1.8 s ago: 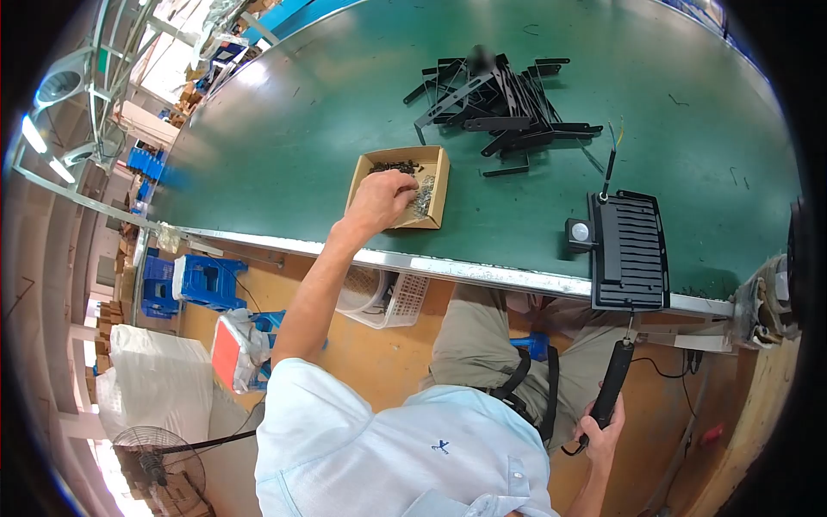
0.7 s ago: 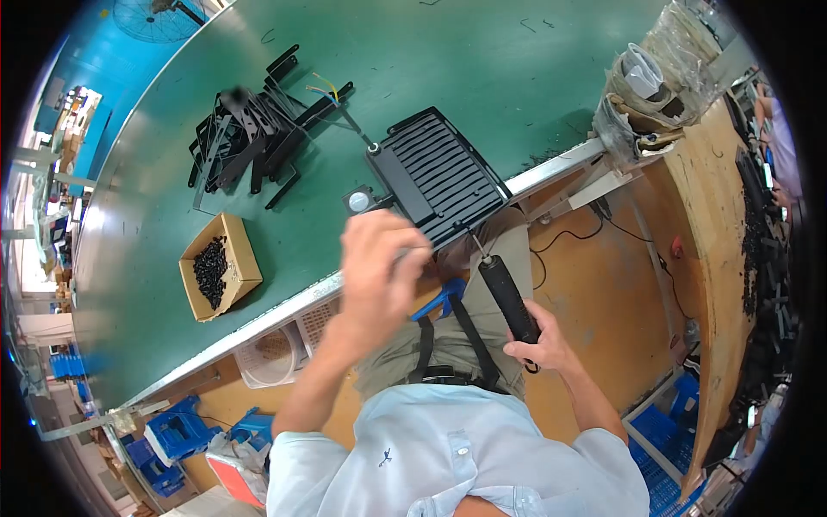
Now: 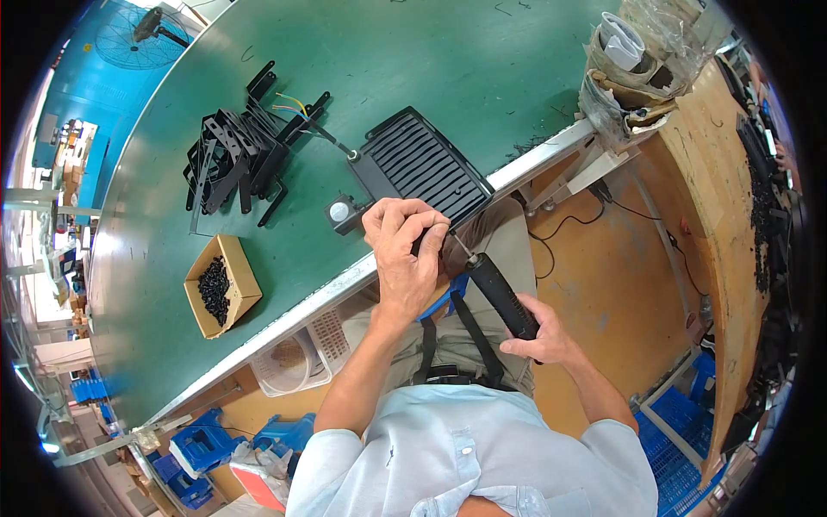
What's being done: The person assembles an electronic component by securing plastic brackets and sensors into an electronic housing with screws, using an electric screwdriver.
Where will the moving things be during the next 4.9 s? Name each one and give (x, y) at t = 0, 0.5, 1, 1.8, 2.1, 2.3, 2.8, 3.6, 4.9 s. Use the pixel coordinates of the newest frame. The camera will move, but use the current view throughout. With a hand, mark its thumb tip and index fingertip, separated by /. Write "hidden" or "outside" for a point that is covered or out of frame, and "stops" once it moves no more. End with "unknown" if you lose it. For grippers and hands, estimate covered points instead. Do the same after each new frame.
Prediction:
black electric screwdriver: (501, 297) (499, 298) (501, 298) (509, 307) (506, 308) (505, 305) (507, 300) (494, 339) (419, 320)
black floodlight housing with sensor: (421, 173) (422, 173) (419, 170) (414, 170) (412, 169) (411, 168) (400, 167) (246, 317) (114, 412)
left hand: (442, 228)/(441, 222) (436, 240)/(441, 230) (428, 246)/(433, 231) (424, 250)/(434, 236) (424, 252)/(435, 239) (424, 252)/(435, 239) (423, 255)/(432, 240) (336, 262)/(326, 242) (138, 366)/(123, 373)
right hand: (502, 349)/(500, 303) (498, 350)/(497, 305) (497, 348)/(501, 307) (508, 360)/(505, 328) (502, 361)/(501, 326) (499, 359)/(502, 325) (500, 359)/(507, 315) (482, 381)/(493, 339) (428, 372)/(444, 334)

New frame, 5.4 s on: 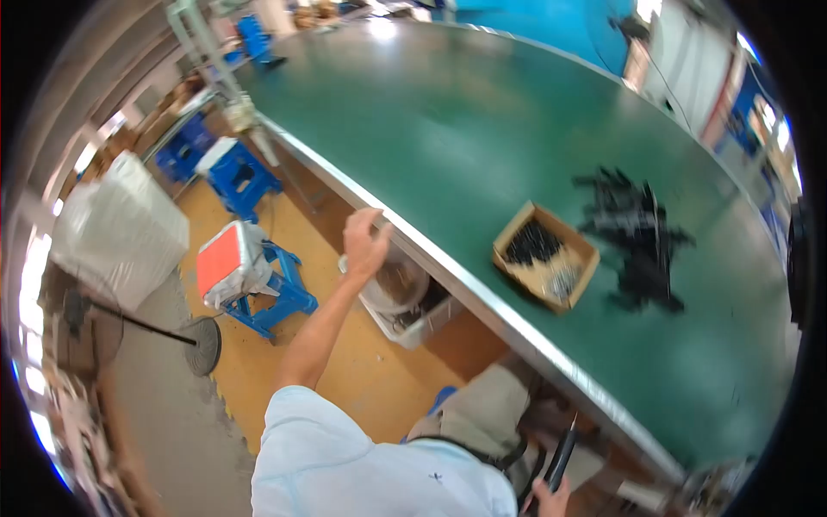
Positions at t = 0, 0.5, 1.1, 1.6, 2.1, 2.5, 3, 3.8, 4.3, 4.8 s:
black electric screwdriver: (561, 460) (567, 491) (574, 512) outside outside outside outside hidden hidden hidden
left hand: (386, 224)/(378, 209) (442, 304)/(447, 294) (525, 401)/(534, 400) (634, 455)/(642, 459) (701, 445)/(708, 444) (707, 426)/(712, 421) (715, 424)/(718, 419) unknown
right hand: (535, 476)/(548, 468) (544, 503)/(553, 495) outside/(559, 512) outside outside outside outside unknown

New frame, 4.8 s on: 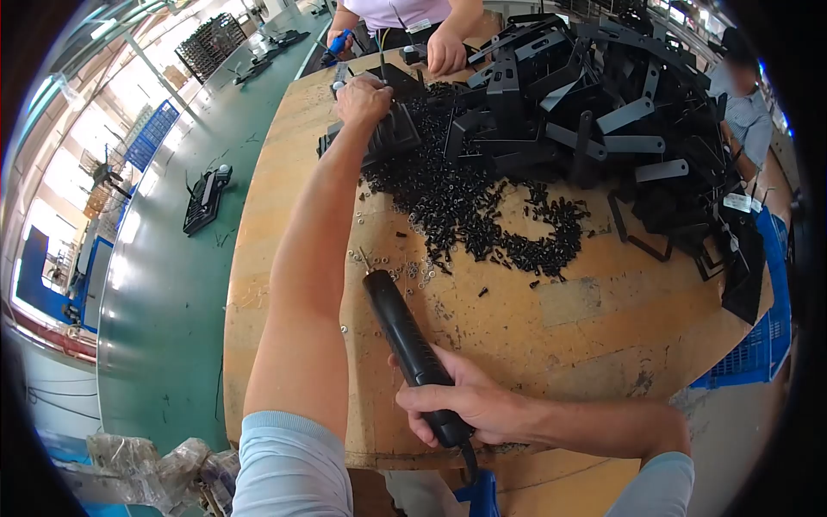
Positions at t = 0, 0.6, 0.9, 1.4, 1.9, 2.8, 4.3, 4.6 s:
black electric screwdriver: (412, 352) (403, 369) (413, 375) outside outside outside outside outside
black floodlight housing with sensor and white tag: (380, 134) (193, 151) outside outside outside outside outside outside
left hand: (389, 89)/(380, 89) (140, 101)/(148, 100) unknown
right hand: (398, 394)/(392, 368) (405, 394)/(413, 397) (413, 386)/(384, 353) outside outside outside outside outside

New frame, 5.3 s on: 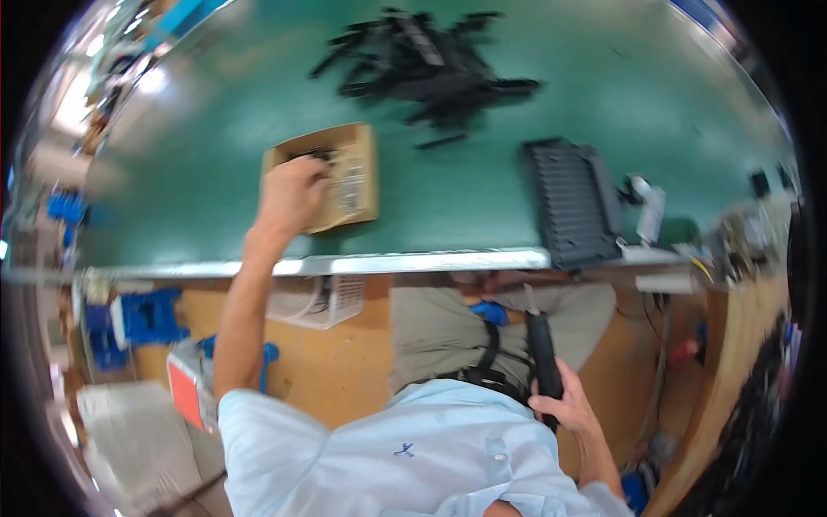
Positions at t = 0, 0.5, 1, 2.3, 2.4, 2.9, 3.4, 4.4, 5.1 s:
black electric screwdriver: (544, 362) (538, 364) (543, 328) (555, 343) (558, 346) (553, 349) (590, 359) (589, 343) (584, 338)
black U-shaped mounting bracket: (535, 200) (535, 200) (535, 200) (535, 200) (535, 200) (535, 200) (535, 200) (539, 177) (526, 176)
left hand: (324, 180)/(325, 172) (311, 156)/(309, 152) (496, 232)/(503, 221) (393, 215)/(396, 207) (326, 193)/(327, 183) (329, 201)/(330, 195) (384, 176)/(383, 178) (589, 260)/(596, 255) (593, 254)/(596, 248)
right hand: (529, 404)/(535, 363) (526, 411)/(532, 375) (527, 385)/(538, 329) (527, 391)/(544, 351) (531, 390)/(547, 352) (533, 397)/(547, 354) (565, 398)/(577, 363) (571, 382)/(580, 347) (563, 378)/(581, 334)

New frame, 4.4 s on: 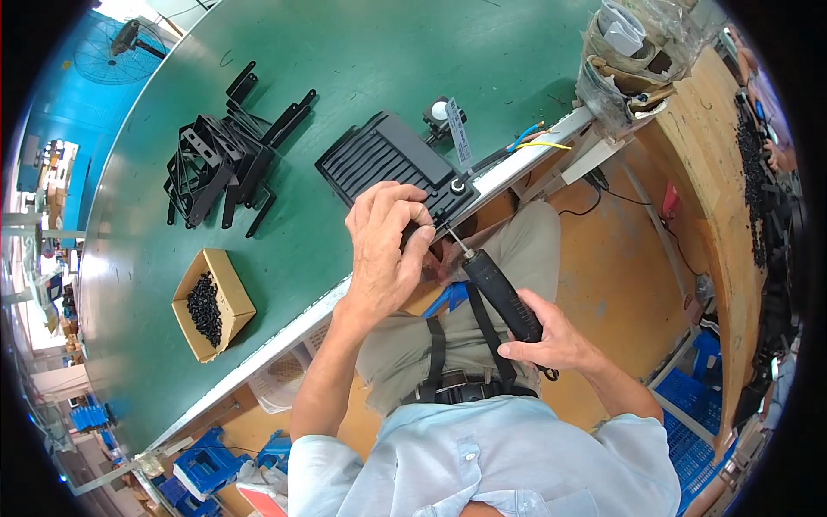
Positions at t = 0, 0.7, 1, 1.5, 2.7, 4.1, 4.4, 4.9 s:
black electric screwdriver: (503, 299) (494, 296) (490, 300) (485, 298) (492, 301) (518, 283) (518, 279) (551, 302)
black floodlight housing with sensor and white tag: (394, 174) (395, 173) (395, 174) (395, 173) (394, 173) (385, 179) (383, 178) (368, 165)
black U-shaped mounting bracket: (336, 189) (325, 198) (325, 201) (326, 211) (344, 197) (337, 205) (335, 205) (318, 196)
left hand: (423, 232)/(423, 223) (422, 222)/(421, 214) (420, 226)/(423, 217) (428, 237)/(424, 218) (430, 239)/(440, 221) (419, 243)/(417, 218) (418, 242)/(417, 221) (448, 194)/(431, 168)
right hand: (500, 352)/(500, 306) (491, 351)/(492, 293) (486, 354)/(487, 299) (479, 351)/(482, 299) (483, 355)/(486, 309) (517, 341)/(524, 298) (521, 339)/(527, 293) (554, 349)/(567, 295)

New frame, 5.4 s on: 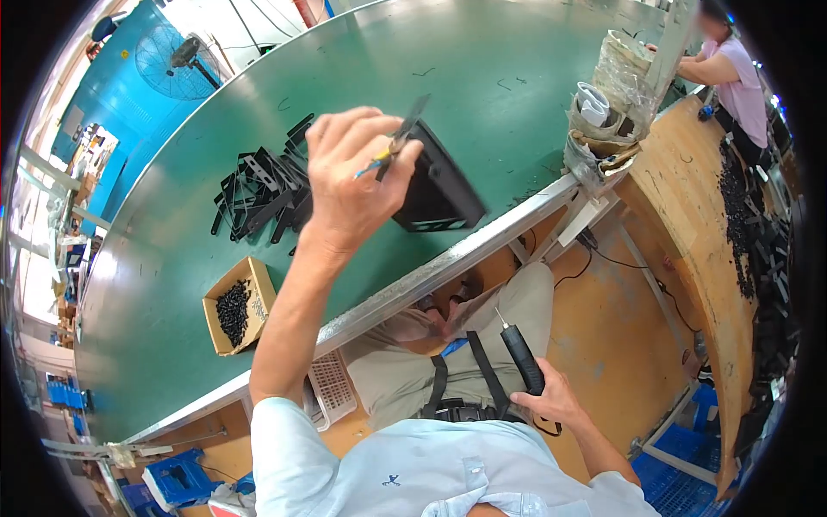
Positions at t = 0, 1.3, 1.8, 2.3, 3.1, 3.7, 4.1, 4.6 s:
black electric screwdriver: (523, 361) (500, 369) (486, 369) (485, 372) (503, 370) (505, 348) (493, 346) (497, 351)
black floodlight housing with sensor and white tag: (433, 181) (402, 244) (402, 244) (402, 244) (418, 222) stops
black U-shaped mounting bracket: (455, 174) (437, 233) (437, 233) (437, 233) (450, 210) stops
left hand: (410, 143)/(399, 141) (255, 276)/(249, 274) (245, 290)/(242, 289) (220, 277)/(221, 278) (434, 276)/(434, 268) (425, 271)/(426, 265) (436, 278)/(439, 275) (444, 286)/(447, 287)
right hand: (513, 397)/(526, 363) (502, 410)/(502, 379) (488, 410)/(487, 377) (490, 414)/(485, 377) (503, 414)/(501, 380) (497, 394)/(501, 347) (489, 393)/(490, 345) (487, 397)/(490, 358)

